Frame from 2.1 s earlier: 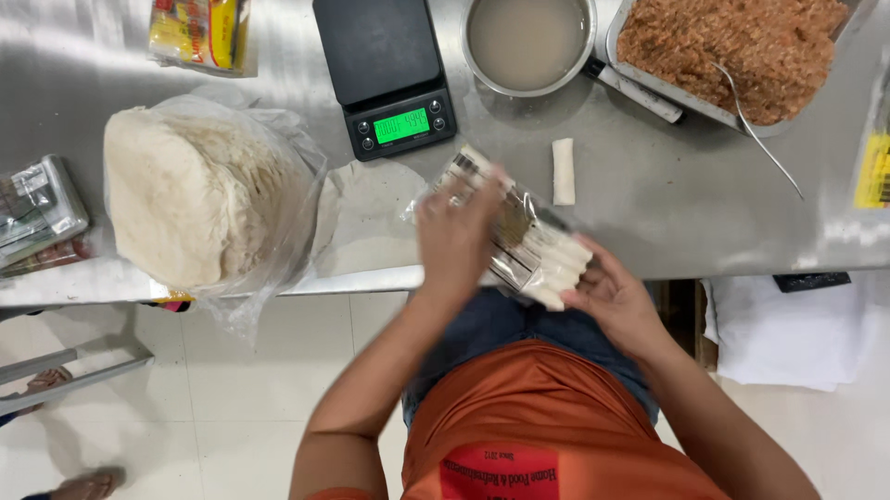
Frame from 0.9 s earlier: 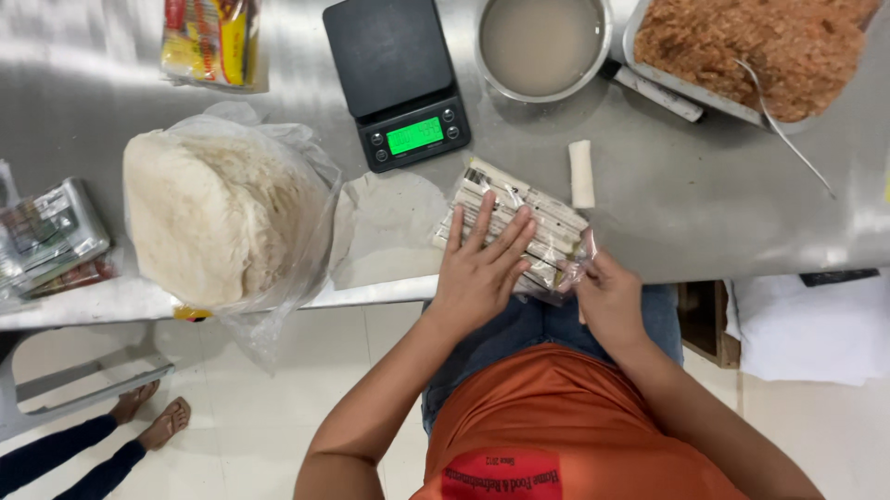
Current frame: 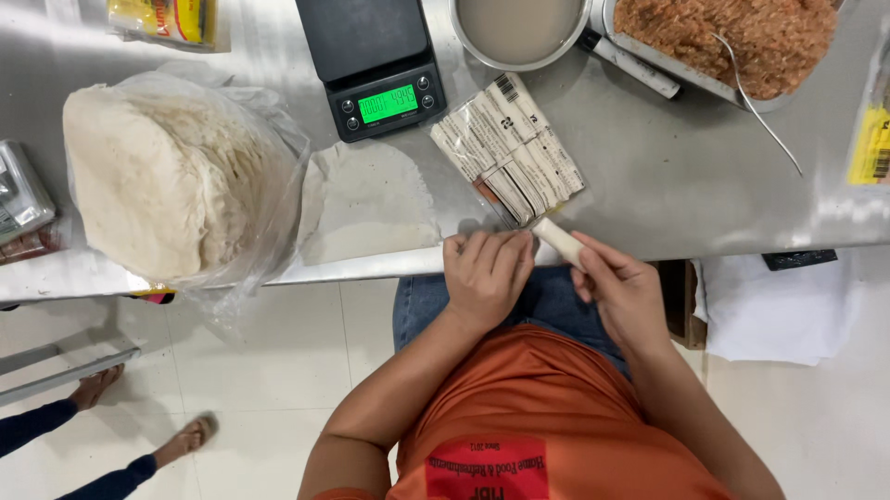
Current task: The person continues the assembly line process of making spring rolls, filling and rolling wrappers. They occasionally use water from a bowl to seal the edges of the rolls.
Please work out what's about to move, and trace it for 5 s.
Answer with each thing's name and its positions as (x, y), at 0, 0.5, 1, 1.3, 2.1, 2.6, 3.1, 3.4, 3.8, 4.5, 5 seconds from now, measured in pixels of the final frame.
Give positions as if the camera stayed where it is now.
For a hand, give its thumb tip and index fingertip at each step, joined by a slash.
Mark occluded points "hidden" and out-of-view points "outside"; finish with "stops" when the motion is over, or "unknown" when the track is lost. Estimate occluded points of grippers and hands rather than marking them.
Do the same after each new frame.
clear plastic pack of spring rolls: (509, 156) (500, 168) (487, 168) (482, 168) (482, 166) (478, 165) (486, 175) (511, 226) (567, 143) hidden hidden
thin round spring roll wrapper: (366, 204) (366, 204) (366, 204) (366, 204) (366, 204) (366, 204) (366, 204) (366, 204) (366, 204) (367, 200) (468, 248)
left hand: (535, 243)/(530, 231) (515, 257)/(517, 253) (500, 248)/(489, 247) (485, 260)/(485, 264) (489, 259)/(489, 254) (502, 242)/(518, 211) (513, 254)/(533, 222) (530, 318)/(496, 233) (347, 214)/(334, 191) (332, 205)/(329, 196) (450, 252)/(455, 217)
right hand: (584, 253)/(577, 234) (525, 252)/(525, 239) (500, 235)/(519, 180) (485, 234)/(497, 182) (483, 235)/(511, 165) (514, 226)/(538, 154) (550, 268)/(568, 268) (549, 272)/(549, 283) (629, 120)/(634, 136) outside (518, 253)/(499, 233)

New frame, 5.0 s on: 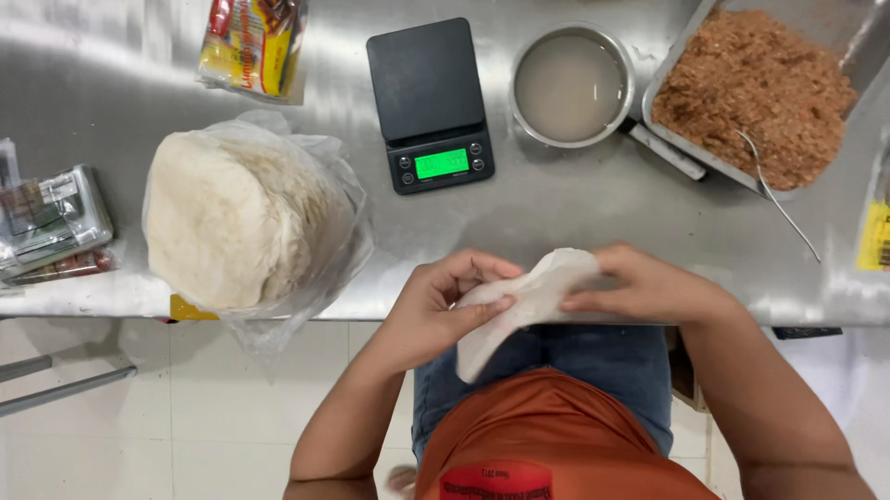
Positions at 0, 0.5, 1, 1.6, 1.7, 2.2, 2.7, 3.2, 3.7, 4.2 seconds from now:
thin round spring roll wrapper: (526, 303) (554, 244) (559, 250) (559, 250) (559, 250) (559, 250) (559, 250) (552, 249) (552, 246) (554, 240)
metal fork: (770, 196) (770, 196) (778, 190) (834, 141) (815, 151) (822, 202) (611, 294) (801, 194) (625, 285) (807, 171)
left hand: (509, 305)/(515, 274) (492, 234)/(487, 229) (469, 194)/(462, 169) (517, 199)/(503, 163) (544, 246)/(539, 231) (559, 317)/(563, 314) (544, 305)/(543, 312) (544, 299)/(555, 278) (541, 299)/(534, 278) (571, 282)/(561, 281)
right hand: (566, 310)/(547, 289) (587, 264)/(590, 255) (754, 211)/(775, 204) outside/(850, 144) (887, 195)/(822, 155) (796, 201)/(804, 194) (624, 300)/(617, 294) (827, 204)/(817, 202) (643, 295)/(628, 291) (840, 196)/(830, 176)

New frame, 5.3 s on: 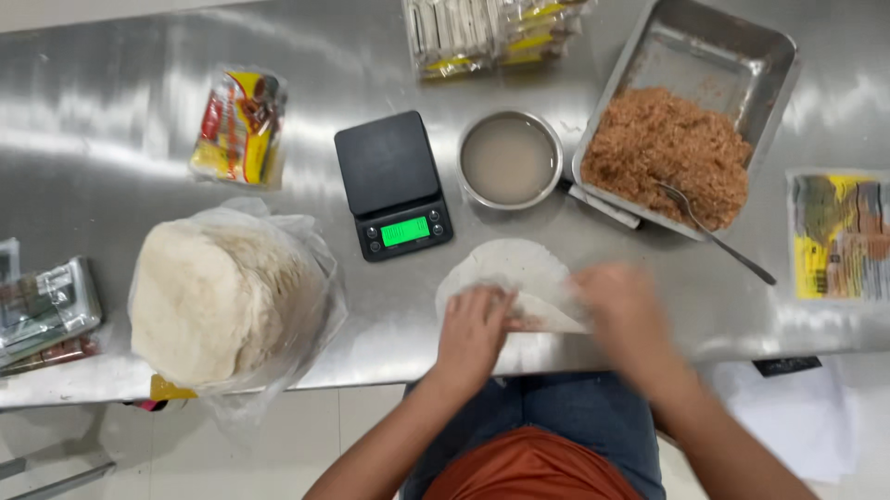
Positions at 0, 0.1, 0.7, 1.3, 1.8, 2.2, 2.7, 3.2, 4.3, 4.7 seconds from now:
thin round spring roll wrapper: (515, 287) (514, 288) (510, 288) (529, 284) (532, 283) (522, 282) (515, 283) (516, 269) (507, 290) (511, 295)
left hand: (521, 324)/(513, 298) (520, 332)/(514, 316) (492, 330)/(489, 309) (499, 332)/(511, 315) (505, 321)/(539, 314) (516, 331)/(536, 329) (501, 325)/(517, 291) (505, 312)/(516, 291) (509, 316)/(512, 306) (513, 356)/(519, 316)
right hand: (594, 296)/(585, 289) (538, 327)/(529, 318) (549, 319)/(540, 311) (519, 323)/(500, 317) (551, 330)/(546, 315) (544, 332)/(537, 319) (534, 321)/(526, 305) (542, 300)/(525, 287) (524, 307)/(525, 305) (550, 219)/(524, 197)

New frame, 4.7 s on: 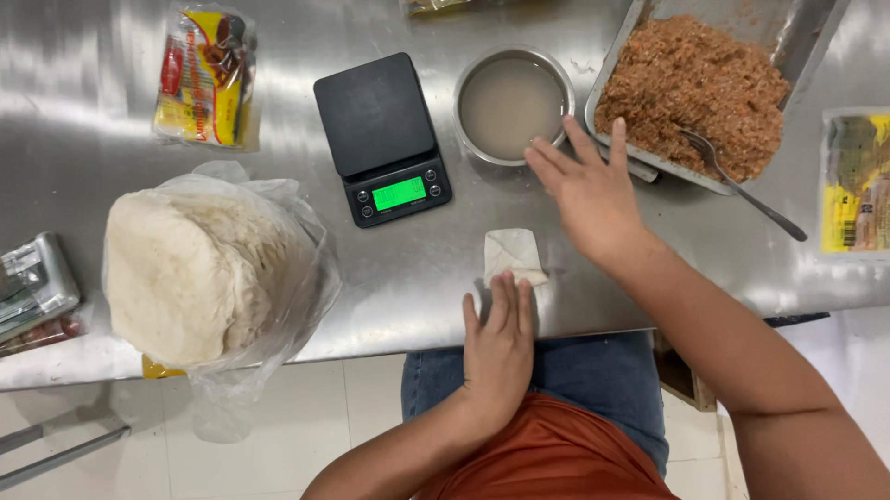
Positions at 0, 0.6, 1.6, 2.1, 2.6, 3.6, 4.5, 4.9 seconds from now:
thin round spring roll wrapper: (515, 260) (511, 254) (514, 253) (508, 242) (509, 231) (340, 101) (335, 114) (335, 114)
small stack of round wrappers: hidden hidden hidden hidden hidden hidden (154, 271) (42, 304)
left hand: (518, 324)/(524, 282) (508, 293)/(523, 264) (500, 278)/(515, 260) (490, 251)/(498, 244) (490, 236)/(499, 228) (356, 98)/(332, 96) (226, 271)/(143, 248) (26, 327)/(7, 319)
right hand: (559, 176)/(530, 151) (555, 243)/(499, 237) (557, 262)/(526, 250) (522, 246)/(517, 239) (532, 227)/(519, 222) (503, 285)/(489, 269) (497, 287)/(487, 274) (493, 290)/(485, 277)

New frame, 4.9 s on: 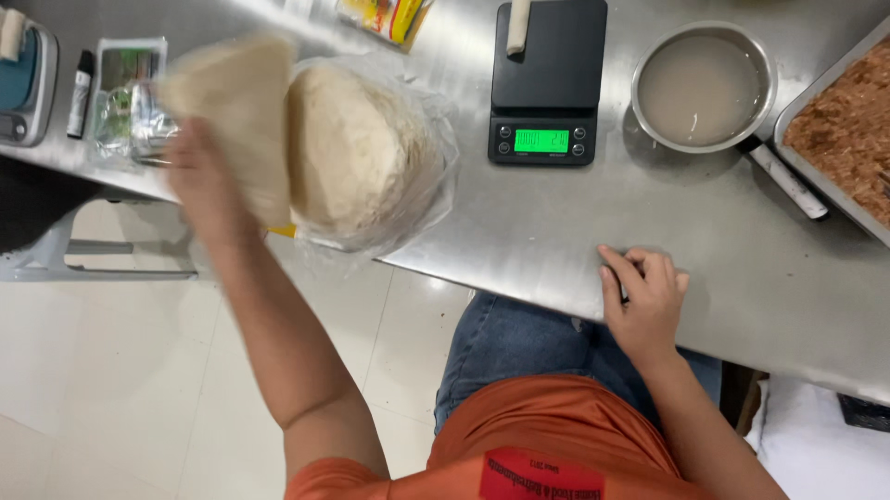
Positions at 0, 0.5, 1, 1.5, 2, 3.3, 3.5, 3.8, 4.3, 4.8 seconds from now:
small stack of round wrappers: (234, 125) (616, 254) (662, 243) (657, 245) (645, 241) (640, 241) (640, 240) (638, 240) (642, 241) (648, 253)
left hand: (219, 139)/(205, 128) (514, 197)/(530, 211) (576, 255)/(572, 248) (582, 253)/(579, 247) (588, 270)/(578, 246) (569, 285)/(561, 220) (572, 283)/(558, 214) (571, 276)/(557, 218) (578, 233)/(573, 220) (603, 221)/(585, 218)
right hand: (606, 265)/(604, 250) (678, 280)/(695, 235) (639, 283)/(648, 252) (614, 289)/(612, 278) (616, 248)/(621, 232) (583, 259)/(585, 253) (581, 261)/(576, 262) (602, 231)/(596, 236) (597, 229)/(588, 218) (611, 242)/(612, 209)

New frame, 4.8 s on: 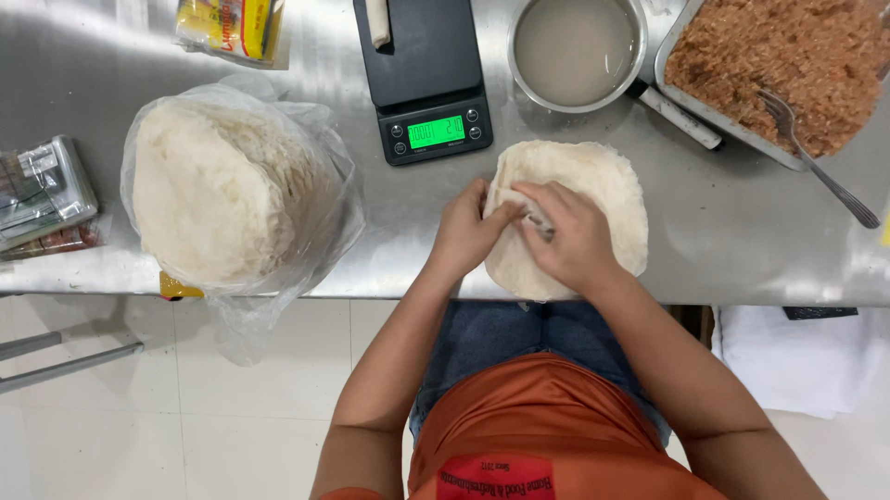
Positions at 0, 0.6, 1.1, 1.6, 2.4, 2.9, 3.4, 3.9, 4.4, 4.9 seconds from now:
metal fork: (811, 162) (811, 162) (811, 162) (811, 162) (811, 162) (811, 162) (811, 162) (824, 155) (811, 137) (754, 204)
small stack of round wrappers: (567, 221) (556, 239) (548, 228) (557, 228) (226, 183) (243, 203) stops
thin torn spring roll wrapper: (535, 212) (587, 190) (592, 186) (636, 183) (664, 240) (558, 218) (562, 210) (562, 217) stops
left hand: (513, 203)/(497, 202) (526, 196)/(527, 176) (520, 196)/(535, 174) (529, 211)/(561, 181) (163, 212)/(120, 204) (492, 235)/(513, 230) (498, 269)/(488, 261) (589, 297)/(567, 282) (553, 295)/(565, 284) (542, 285)/(551, 276)
right hand: (524, 222)/(516, 191) (559, 202)/(561, 180) (561, 185)/(577, 173) (589, 181)/(617, 173) (670, 215)/(658, 229) (618, 246)/(616, 221) (672, 222)/(672, 192) (843, 183)/(841, 165) (860, 155)/(831, 144) (782, 214)/(765, 201)

